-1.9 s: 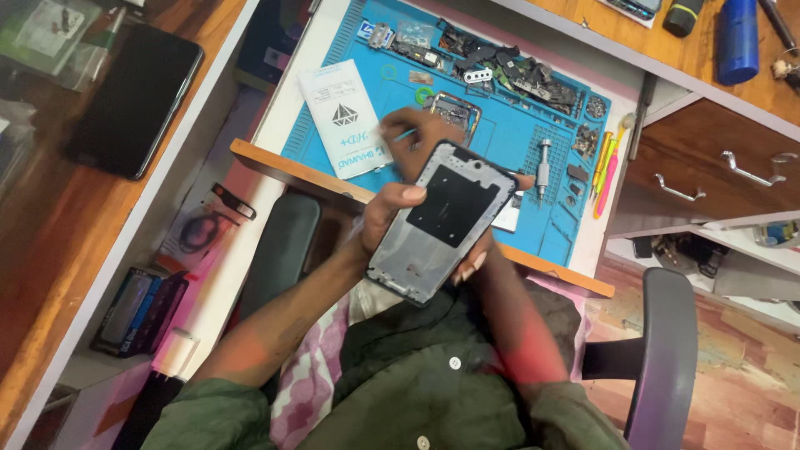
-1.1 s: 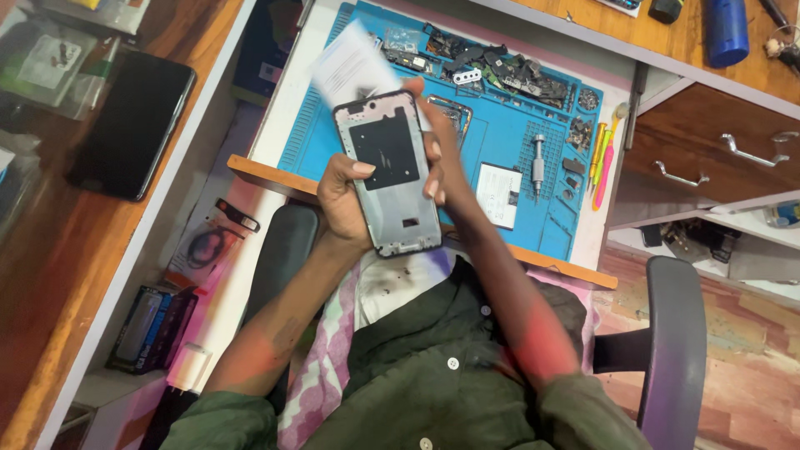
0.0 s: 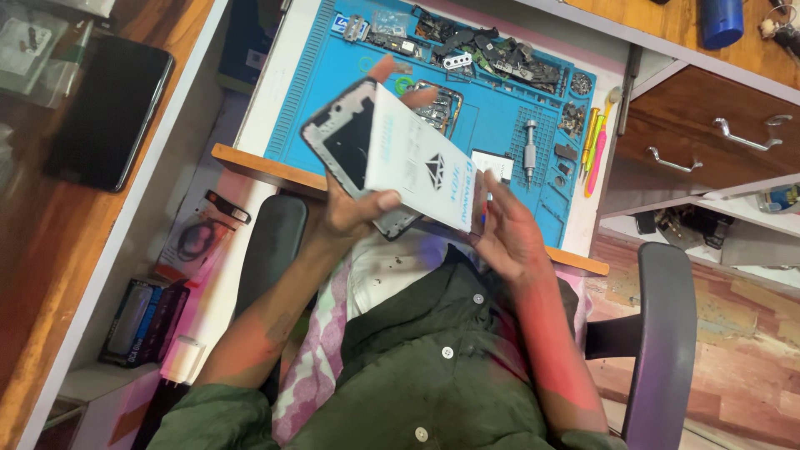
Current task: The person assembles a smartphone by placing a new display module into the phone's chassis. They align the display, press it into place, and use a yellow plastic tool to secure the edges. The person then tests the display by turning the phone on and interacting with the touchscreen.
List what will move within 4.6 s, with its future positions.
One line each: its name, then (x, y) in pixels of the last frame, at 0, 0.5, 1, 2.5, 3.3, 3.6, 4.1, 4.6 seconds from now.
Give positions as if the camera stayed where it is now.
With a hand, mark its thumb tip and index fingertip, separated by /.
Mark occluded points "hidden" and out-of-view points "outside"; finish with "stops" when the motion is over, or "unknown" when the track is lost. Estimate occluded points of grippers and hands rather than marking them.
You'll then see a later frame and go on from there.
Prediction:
phone chassis frame: (350, 148) (324, 160) (293, 136) (425, 210) (416, 206) (421, 215) (430, 217) (427, 211)
white display packaging sleeve: (421, 162) (360, 115) (324, 86) (318, 122) stops
new display module: hidden (519, 169) (525, 176) (496, 185) (472, 152) (470, 155) (475, 152) (472, 147)
small blue tape strip: hidden hidden hidden (487, 200) (476, 181) (482, 177) (476, 183) (472, 195)
left hand: (401, 198)/(380, 69) (267, 108)/(300, 43) (317, 106)/(260, 78) (406, 155)/(455, 156) (392, 156)/(444, 120) (399, 173)/(455, 147) (410, 187)/(450, 152) (403, 178)/(442, 170)
right hand: (493, 171)/(467, 168) (557, 176)/(549, 162) (565, 167)/(555, 152) (497, 134)/(496, 108) (484, 181)/(497, 173) (485, 181)/(505, 164) (497, 181)/(497, 183) (489, 193)/(484, 192)

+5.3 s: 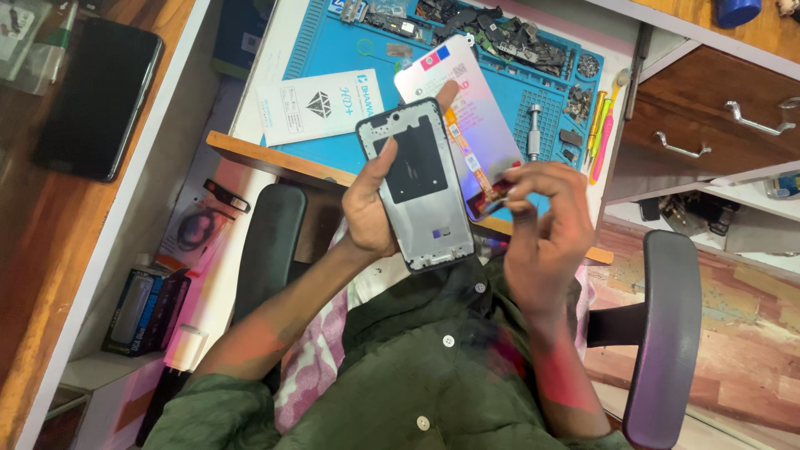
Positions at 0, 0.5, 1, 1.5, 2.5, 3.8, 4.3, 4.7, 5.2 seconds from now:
phone chassis frame: (416, 185) (455, 252) (449, 247) (450, 238) (389, 164) (384, 161) (434, 194) (431, 190) (427, 195)
new display module: (465, 125) (535, 242) (531, 236) (527, 222) (554, 135) (509, 211) (504, 207) (474, 204) (467, 202)
small blue tape strip: (495, 205) (487, 99) (335, 90) stops
left hand: (389, 140)/(445, 107) (443, 205)/(479, 213) (437, 199)/(474, 211) (437, 193)/(472, 206) (344, 113)/(421, 70) (331, 157)/(389, 70) (429, 239)/(426, 132) (439, 256)/(431, 150) (453, 255)/(432, 162)
right hand: (511, 188)/(514, 194) (489, 88)/(496, 81) (335, 106)/(345, 73) (349, 84)/(359, 68) (584, 165)/(558, 137) (488, 280)/(572, 219) (475, 276)/(570, 210) (463, 267)/(535, 200) (465, 260)/(509, 200)

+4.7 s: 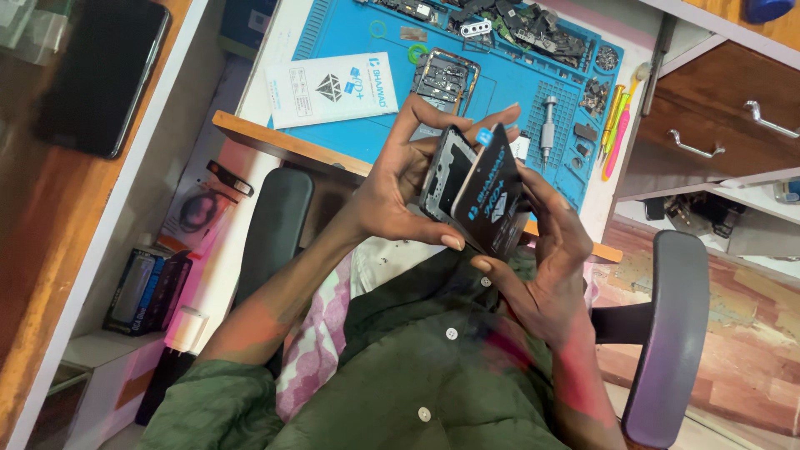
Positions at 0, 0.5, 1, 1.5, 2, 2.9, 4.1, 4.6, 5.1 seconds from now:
phone chassis frame: (448, 177) (443, 182) (440, 193) hidden hidden hidden (425, 158) (454, 181) (455, 184)
new display module: (490, 194) (485, 192) (478, 199) (477, 198) (467, 198) (500, 155) hidden hidden hidden
left hand: (453, 246)/(450, 136) (467, 246)/(451, 148) (463, 258)/(460, 150) (460, 256)/(453, 144) (450, 234)/(439, 139) (448, 157)/(435, 56) (366, 110)/(470, 108) (416, 138)/(481, 136) (418, 144)/(489, 125)
right hand: (475, 259)/(557, 193) (476, 251)/(530, 191) (474, 255)/(506, 186) (479, 254)/(490, 193) (460, 264)/(474, 198) (565, 224)/(570, 193) (475, 230)/(478, 205) (459, 169)/(468, 133) (464, 167)/(475, 138)

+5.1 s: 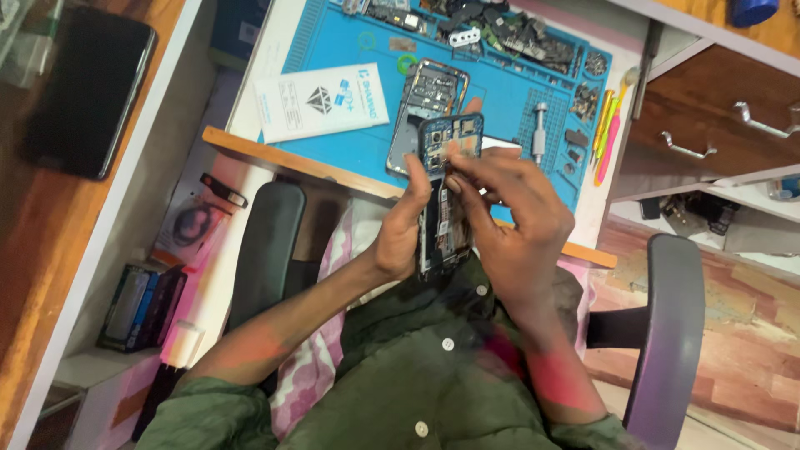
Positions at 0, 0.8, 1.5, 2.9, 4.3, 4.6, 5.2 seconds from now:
phone chassis frame: (446, 196) (443, 199) (441, 198) (439, 187) (459, 198) (456, 192) (434, 172)
left hand: (408, 159)/(478, 138) (407, 153)/(475, 130) (409, 155)/(467, 136) (385, 126)/(471, 104) (422, 155)/(479, 156) (422, 151)/(472, 147) (398, 121)/(469, 125)
right hand: (454, 181)/(464, 153) (459, 191)/(455, 163) (467, 192)/(454, 163) (438, 238)/(518, 107) (472, 178)/(484, 125) (467, 190)/(484, 136) (498, 174)/(526, 139)

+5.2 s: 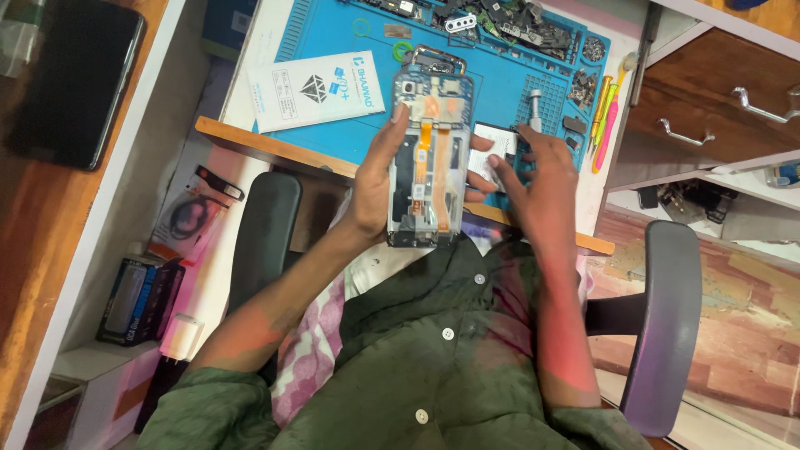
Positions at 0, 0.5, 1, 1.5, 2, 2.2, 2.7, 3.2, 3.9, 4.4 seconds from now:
white phone battery: (492, 153) (491, 170) (525, 150) (435, 193) (434, 195) (436, 195) (439, 194) (440, 197) (435, 201) (431, 194)
left hand: (392, 108)/(464, 112) (377, 105)/(449, 105) (381, 107)/(448, 101) (400, 132)/(447, 117) (401, 128)/(457, 117) (401, 133)/(457, 121) (404, 137)/(449, 111) (409, 139)/(459, 121) (413, 147)/(453, 109) (385, 129)/(443, 114)
right hand: (494, 163)/(523, 127) (486, 183)/(531, 135) (540, 149)/(561, 108) (447, 189)/(475, 134) (453, 180)/(466, 135) (455, 178)/(471, 135) (464, 174)/(476, 136) (469, 177)/(473, 143) (462, 178)/(457, 140) (459, 193)/(485, 127)

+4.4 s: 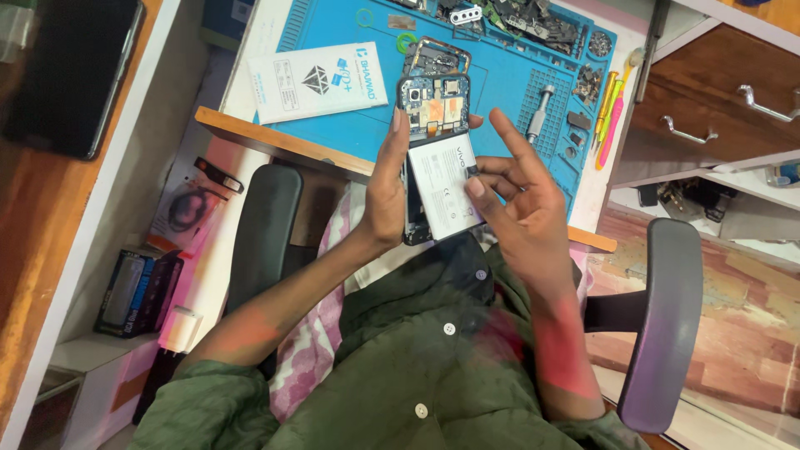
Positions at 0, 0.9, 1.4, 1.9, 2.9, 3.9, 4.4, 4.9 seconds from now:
phone chassis frame: (434, 138) (444, 149) (449, 151) (449, 153) (424, 141) (456, 177) (464, 177) (466, 178)
left hand: (393, 118)/(452, 104) (448, 149)/(466, 115) (455, 151)/(472, 121) (454, 157)/(472, 129) (448, 171)/(459, 160) (481, 210)/(451, 91) (495, 216)/(462, 95) (488, 215)/(465, 96)
right hand: (467, 186)/(496, 119) (461, 188)/(481, 156) (460, 183)/(486, 160) (466, 179)/(476, 140) (431, 200)/(430, 155) (464, 204)/(473, 158) (470, 206)/(478, 170) (468, 209)/(479, 175)

